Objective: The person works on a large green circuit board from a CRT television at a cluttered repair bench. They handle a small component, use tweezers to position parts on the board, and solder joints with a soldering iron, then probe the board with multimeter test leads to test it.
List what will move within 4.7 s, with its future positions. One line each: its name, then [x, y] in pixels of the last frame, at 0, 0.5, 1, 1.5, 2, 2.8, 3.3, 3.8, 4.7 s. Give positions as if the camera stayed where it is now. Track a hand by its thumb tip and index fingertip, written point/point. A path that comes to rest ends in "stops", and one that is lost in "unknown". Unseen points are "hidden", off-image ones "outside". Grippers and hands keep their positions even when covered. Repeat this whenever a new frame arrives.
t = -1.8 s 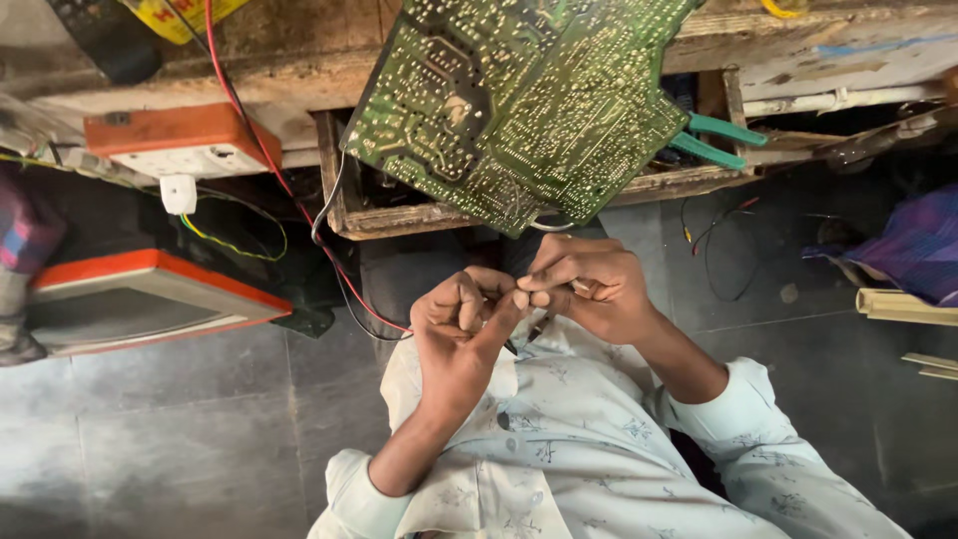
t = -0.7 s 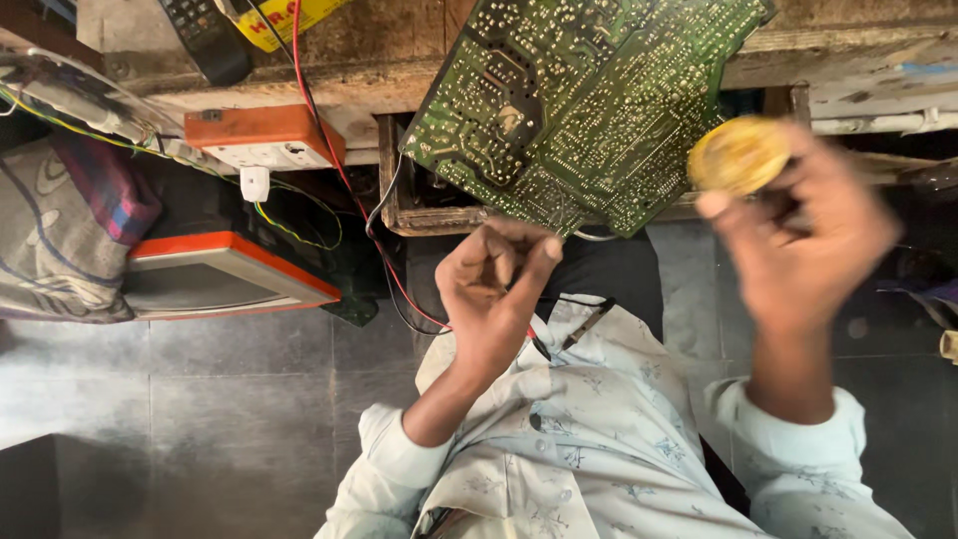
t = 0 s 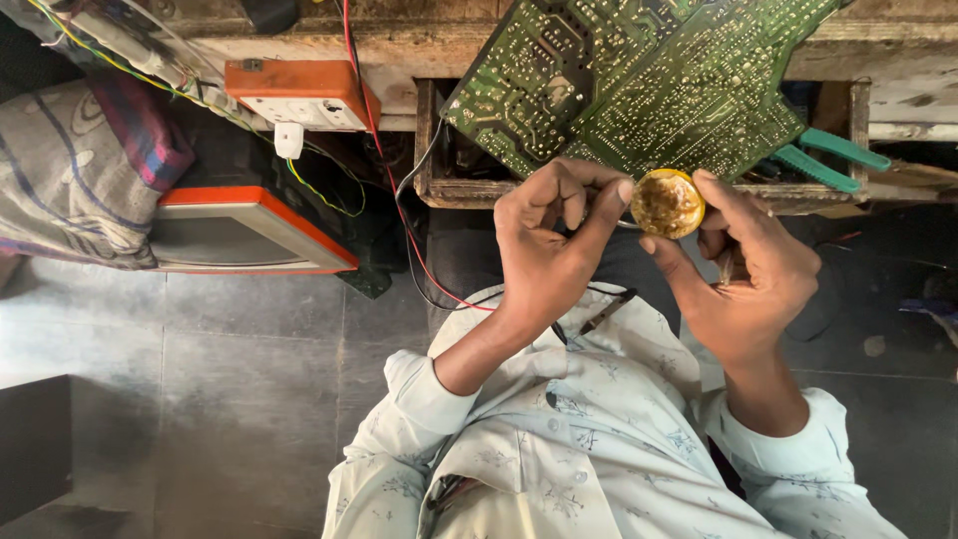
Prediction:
large green circuit board: [644, 63] [644, 63] [644, 63] [644, 63] [644, 63] [644, 63] [644, 63] [661, 46] [574, 198]
small round yellow flux tin: [668, 204] [662, 220] [653, 216] [658, 212] outside outside stops
metal tweezers: [726, 266] [722, 284] [708, 278] [711, 276] [742, 247] [795, 196] [923, 171] [812, 195] [737, 321]
left hand: [619, 188]/[582, 219] [622, 195]/[576, 230] [615, 212]/[595, 223] [611, 204]/[571, 230] [597, 208]/[569, 215] [629, 200]/[654, 178] [550, 48]/outside outside [396, 236]/[341, 68]
right hand: [649, 237]/[703, 178] [646, 249]/[699, 190] [641, 243]/[685, 189] [643, 239]/[688, 184] [957, 51]/outside [800, 189]/[786, 142] [883, 135]/[876, 119] [737, 192]/[780, 161] [712, 320]/[719, 337]

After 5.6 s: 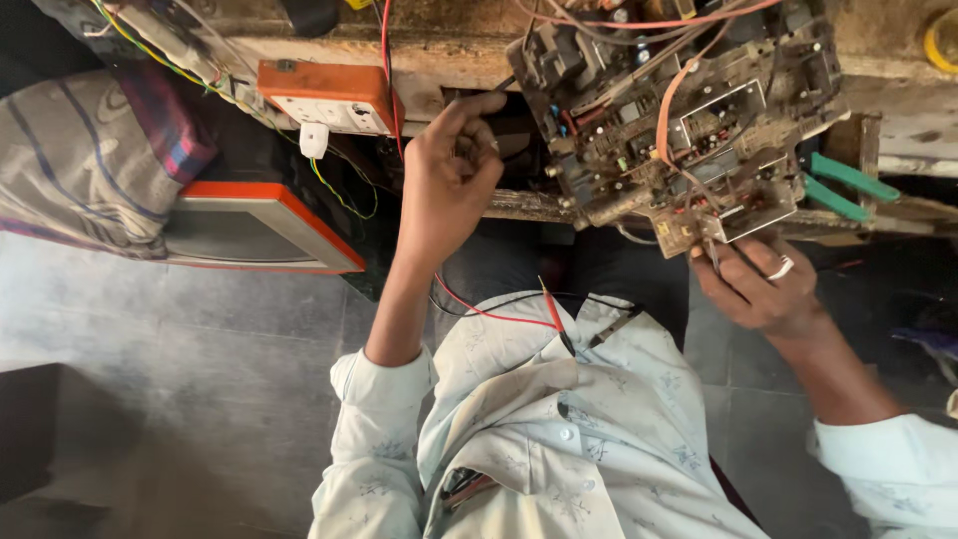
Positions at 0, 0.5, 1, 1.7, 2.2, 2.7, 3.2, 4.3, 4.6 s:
large green circuit board: [681, 112] [684, 91] [671, 79] stops
metal tweezers: [713, 255] [722, 271] [747, 295] [723, 222] [692, 199] [694, 200] [695, 194] [700, 195] [717, 187]
left hand: [491, 157]/[499, 102] [573, 238]/[586, 228] [590, 218]/[598, 208] [580, 209]/[586, 201] [576, 210]/[591, 195] [577, 209]/[592, 199] [584, 224]/[587, 184] [588, 221]/[588, 198] [587, 221]/[579, 168]
right hand: [703, 250]/[697, 252] [706, 252]/[694, 238] [721, 272]/[724, 242] [684, 224]/[706, 200] [671, 200]/[692, 192] [675, 199]/[691, 195] [677, 192]/[695, 187] [685, 194]/[700, 189] [694, 183]/[719, 184]

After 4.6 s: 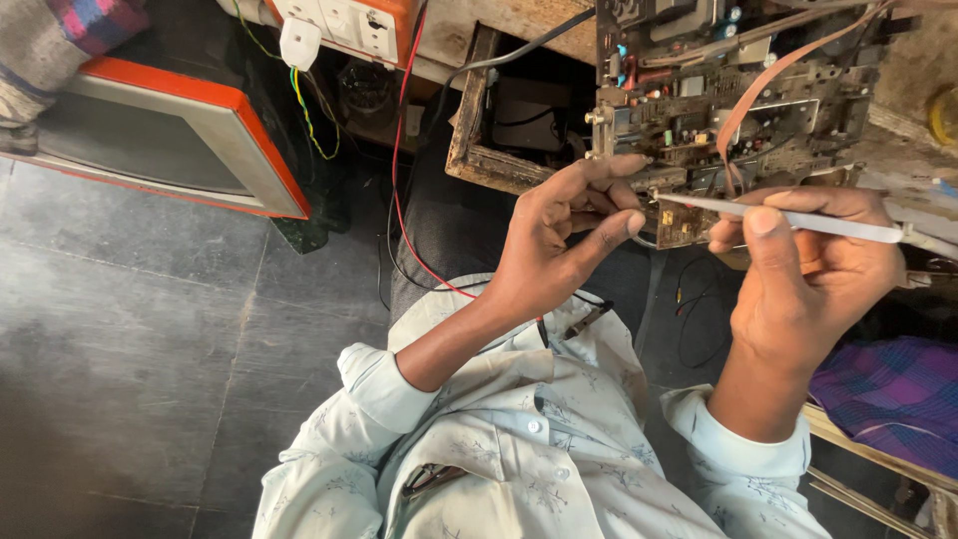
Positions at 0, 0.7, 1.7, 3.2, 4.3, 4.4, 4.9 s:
metal tweezers: [781, 217] [757, 154] [729, 137] [723, 141] stops
tiny electronic component: [656, 196] [673, 107] [658, 103] stops
left hand: [634, 224]/[637, 166] [629, 229]/[616, 186] [624, 227]/[615, 180] stops
right hand: [761, 208]/[779, 213] [736, 137]/[752, 145] [706, 123]/[716, 129] [702, 130]/[714, 131] [702, 135]/[711, 140] [703, 134]/[707, 140] [702, 127]/[712, 134]

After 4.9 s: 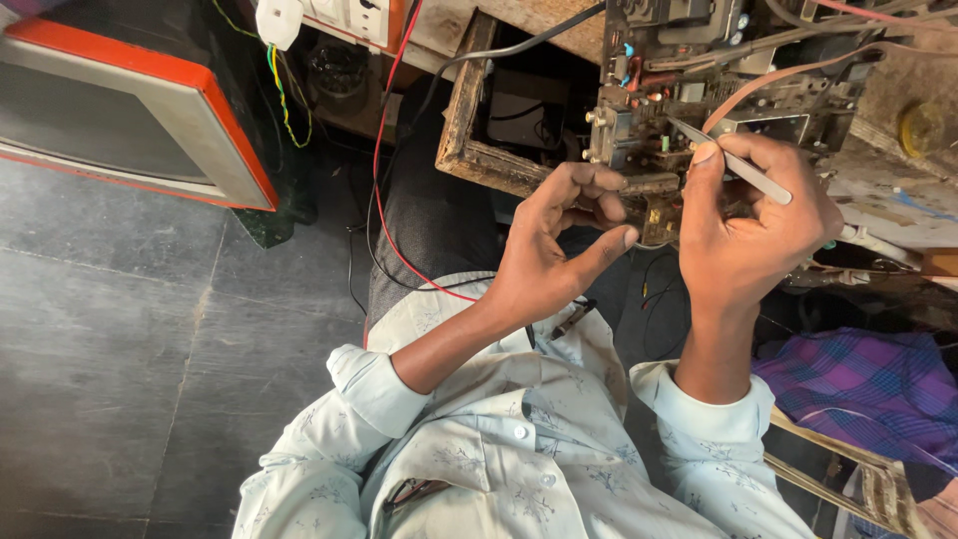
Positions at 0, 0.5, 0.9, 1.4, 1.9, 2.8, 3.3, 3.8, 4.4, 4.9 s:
metal tweezers: [730, 160] [730, 158] [728, 158] [734, 157] [733, 157] [735, 159] [734, 158] [741, 162] [753, 170] [751, 170]
left hand: [631, 235]/[619, 184] [632, 237]/[619, 186] [634, 239]/[620, 185] [632, 240]/[620, 184] [633, 238]/[622, 183] [634, 238]/[622, 185] [634, 240]/[621, 184] [641, 236]/[629, 183] [639, 226]/[716, 86] [634, 206]/[717, 86]
right hand: [713, 138]/[722, 146] [715, 141]/[720, 144] [712, 139]/[716, 150] [718, 138]/[725, 139] [717, 139]/[724, 143] [718, 138]/[725, 142] [720, 142]/[720, 149] [721, 143]/[732, 155] [726, 154]/[734, 153] [724, 152]/[736, 152]

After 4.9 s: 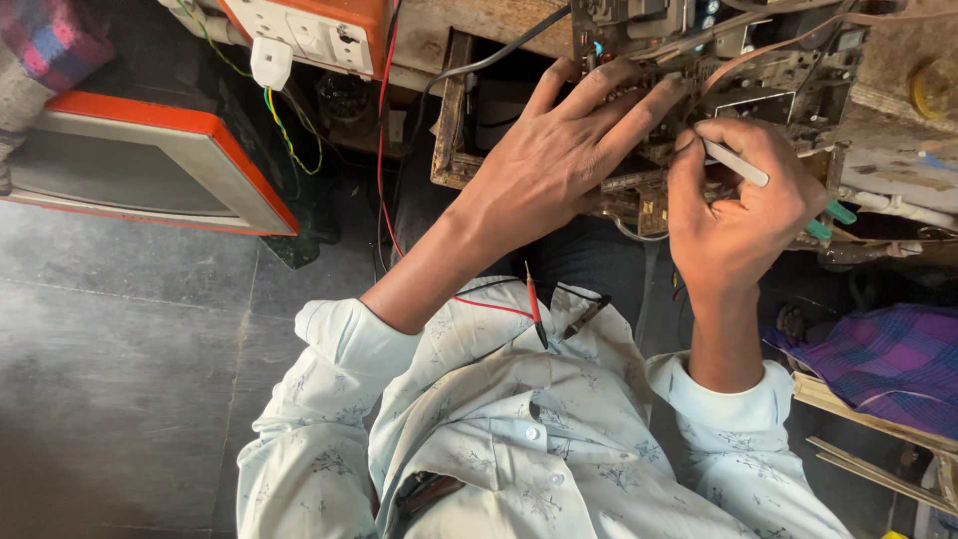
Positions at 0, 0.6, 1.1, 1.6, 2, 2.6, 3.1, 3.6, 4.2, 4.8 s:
large green circuit board: [708, 78] [708, 78] [708, 78] [708, 78] [715, 101] [781, 84] [737, 69] [709, 46] [710, 57] [709, 56]
metal tweezers: [721, 154] [737, 167] [863, 231] [905, 234] [805, 228] outside [821, 279] [770, 246] [742, 251] [909, 249]
left hand: [615, 201]/[673, 75] [621, 162]/[682, 95] [593, 193]/[664, 88] [570, 94]/[589, 23] [527, 20]/outside outside outside outside outside [508, 126]/[515, 117]
right hand: [692, 138]/[704, 137] [705, 146]/[720, 147] [848, 217]/[871, 220] [856, 239]/[895, 210] [762, 216]/[785, 206] [930, 251]/outside [806, 245]/[791, 226] [753, 213]/[742, 199] [715, 222]/[699, 224] [889, 220]/[901, 191]

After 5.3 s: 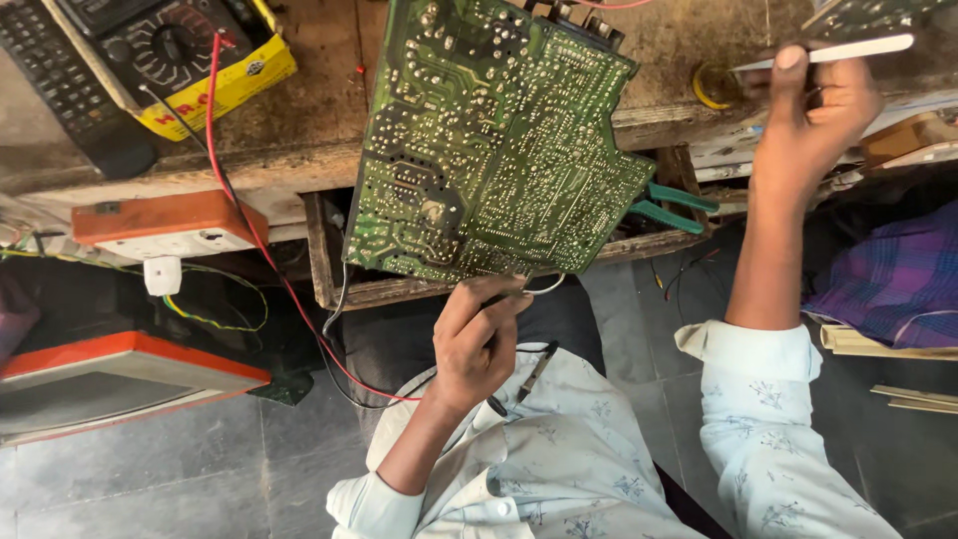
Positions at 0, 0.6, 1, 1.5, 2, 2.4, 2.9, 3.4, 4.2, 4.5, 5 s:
metal tweezers: [823, 54] [824, 49] [820, 46] [779, 87] [655, 100] [640, 104] [637, 108] [639, 110] [619, 114] stops
left hand: [507, 303]/[521, 296] [506, 299]/[516, 291] [502, 300]/[515, 291] [500, 297]/[513, 288] [492, 304]/[502, 296] stops
right hand: [792, 59]/[789, 66] [794, 45]/[788, 47] [784, 46]/[779, 53] [770, 102]/[787, 85] [640, 107]/[660, 90] [623, 112]/[648, 92] [619, 116]/[642, 95] [626, 119]/[649, 99] [607, 124]/[622, 102] stops

